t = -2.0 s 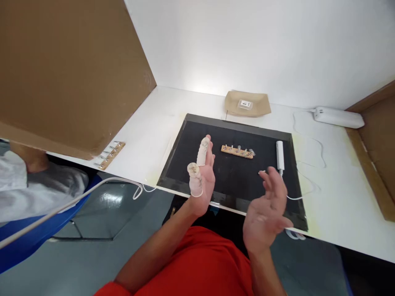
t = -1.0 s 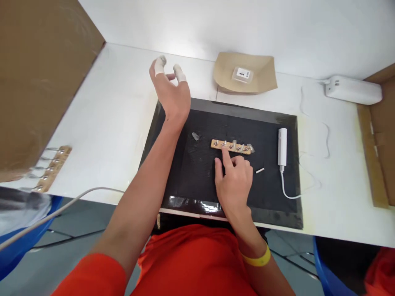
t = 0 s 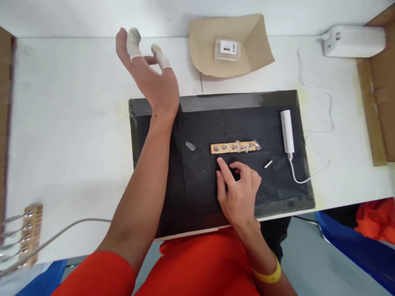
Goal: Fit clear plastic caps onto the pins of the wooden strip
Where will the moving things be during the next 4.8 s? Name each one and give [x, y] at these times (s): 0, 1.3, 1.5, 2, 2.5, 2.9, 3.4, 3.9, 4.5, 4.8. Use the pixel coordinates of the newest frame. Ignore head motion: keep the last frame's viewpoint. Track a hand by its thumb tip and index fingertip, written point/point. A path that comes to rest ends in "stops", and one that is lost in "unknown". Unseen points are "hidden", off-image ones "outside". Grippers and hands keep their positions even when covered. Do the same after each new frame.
clear plastic cap: hidden hidden [234, 174] [236, 184] [235, 185] [242, 192] [244, 194] [249, 187] [228, 148] [229, 146]
left hand: [150, 53]/[134, 29] [149, 55]/[134, 30] [149, 55]/[134, 30] [148, 47]/[137, 33] [147, 52]/[136, 33] [147, 51]/[138, 35] [150, 54]/[142, 37] [157, 56]/[141, 35] [157, 59]/[143, 37] [158, 60]/[144, 38]
right hand: [221, 171]/[218, 160] [233, 169]/[228, 167] [236, 180]/[233, 177] [237, 188]/[251, 173] [231, 183]/[256, 164] [243, 195]/[250, 182] [243, 197]/[269, 173] [247, 188]/[298, 158] [228, 151]/[260, 103] [226, 152]/[256, 102]

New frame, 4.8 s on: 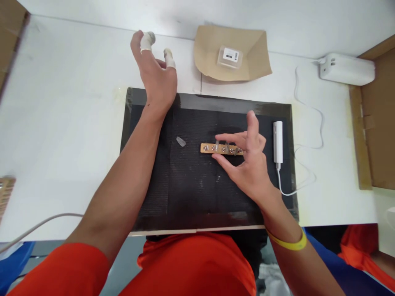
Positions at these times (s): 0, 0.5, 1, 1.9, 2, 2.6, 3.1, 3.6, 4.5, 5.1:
clear plastic cap: [217, 146] [216, 147] [215, 145] [216, 147] [216, 147] [216, 132] [216, 132] [216, 133] [216, 134] [246, 116]
left hand: [163, 56]/[151, 33] [163, 55]/[153, 33] [164, 55]/[155, 33] [168, 54]/[154, 31] [166, 54]/[155, 32] [166, 54]/[155, 33] [170, 53]/[155, 31] [171, 56]/[158, 33] [173, 57]/[160, 36] [171, 57]/[160, 37]
right hand: [214, 151]/[246, 105] [215, 152]/[246, 107] [217, 150]/[238, 106] [218, 149]/[224, 113] [217, 148]/[220, 117] [218, 145]/[214, 145] [226, 130]/[217, 122] [221, 126]/[222, 131] [220, 128]/[219, 133] [251, 126]/[243, 132]

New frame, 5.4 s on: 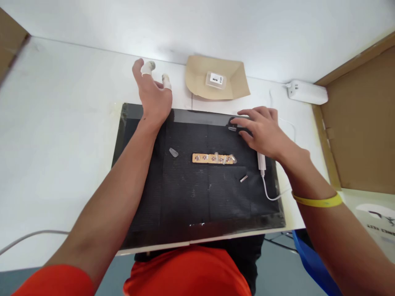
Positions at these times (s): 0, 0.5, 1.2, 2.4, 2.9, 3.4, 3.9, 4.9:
clear plastic cap: [232, 128] [232, 128] [232, 128] [232, 128] [232, 128] [237, 133] [236, 133] [203, 155]
right hand: [243, 128]/[230, 123] [245, 131]/[233, 132] [237, 131]/[249, 111] [243, 129]/[257, 109] [239, 137]/[236, 100] [238, 138]/[227, 104] [238, 137]/[225, 103] [211, 156]/[200, 117]

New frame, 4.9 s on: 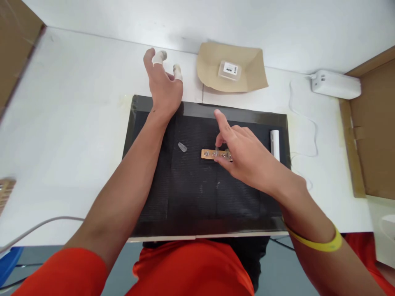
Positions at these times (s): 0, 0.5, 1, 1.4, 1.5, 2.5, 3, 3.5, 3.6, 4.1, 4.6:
clear plastic cap: [217, 151] [217, 152] [217, 152] [217, 153] [217, 153] [218, 151] [218, 153] [222, 148] [224, 147] [212, 152] [216, 151]
right hand: [221, 153]/[212, 110] [222, 158]/[210, 115] [218, 158]/[211, 115] [223, 154]/[207, 120] [223, 153]/[205, 119] [217, 158]/[211, 115] [220, 155]/[211, 121] [222, 151]/[213, 118] [222, 151]/[214, 116] [211, 155]/[205, 130] [214, 155]/[210, 145]

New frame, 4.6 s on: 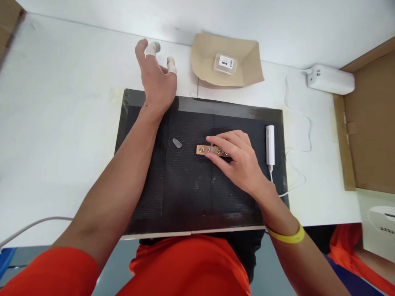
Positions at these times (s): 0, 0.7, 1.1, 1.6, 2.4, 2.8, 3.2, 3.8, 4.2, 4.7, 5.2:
left hand: [166, 65]/[159, 45] [166, 65]/[158, 45] [167, 64]/[159, 45] [181, 59]/[174, 42] [223, 133]/[215, 142] [221, 139]/[214, 148] [222, 141]/[215, 145] [217, 139]/[214, 147] [212, 136]/[211, 145] [243, 117]/[233, 137] [231, 135]/[227, 139]
right hand: [209, 151]/[205, 141] [212, 152]/[214, 146] [212, 152]/[213, 131] [228, 154]/[247, 117] [270, 198]/[280, 186] [340, 186]/[309, 170] [361, 179]/[352, 155] [370, 212]/[346, 188] [316, 189]/[312, 169] [287, 182]/[300, 166] [274, 188]/[285, 174]

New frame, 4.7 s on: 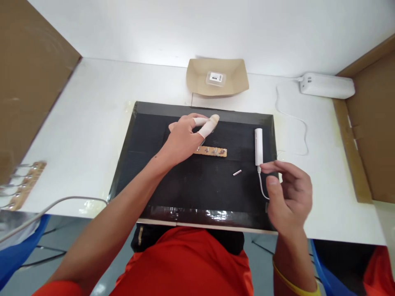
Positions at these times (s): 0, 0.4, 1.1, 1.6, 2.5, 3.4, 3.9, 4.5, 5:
clear plastic cap: hidden hidden hidden [205, 151] [202, 150] [193, 147] [191, 148] stops
left hand: [218, 118]/[215, 136] [212, 134]/[209, 138] [207, 152]/[204, 157] [209, 154]/[212, 143] [206, 151]/[210, 142] [199, 153]/[199, 140] [194, 154]/[193, 143] [196, 154]/[194, 143] [192, 152]/[192, 143]
right hand: [265, 178]/[274, 162] [255, 186]/[263, 171] [249, 185]/[255, 171] [248, 186]/[255, 171] [245, 187]/[251, 171] [222, 192]/[223, 176] [221, 192]/[221, 176] [218, 192]/[217, 178] [215, 192]/[213, 178]

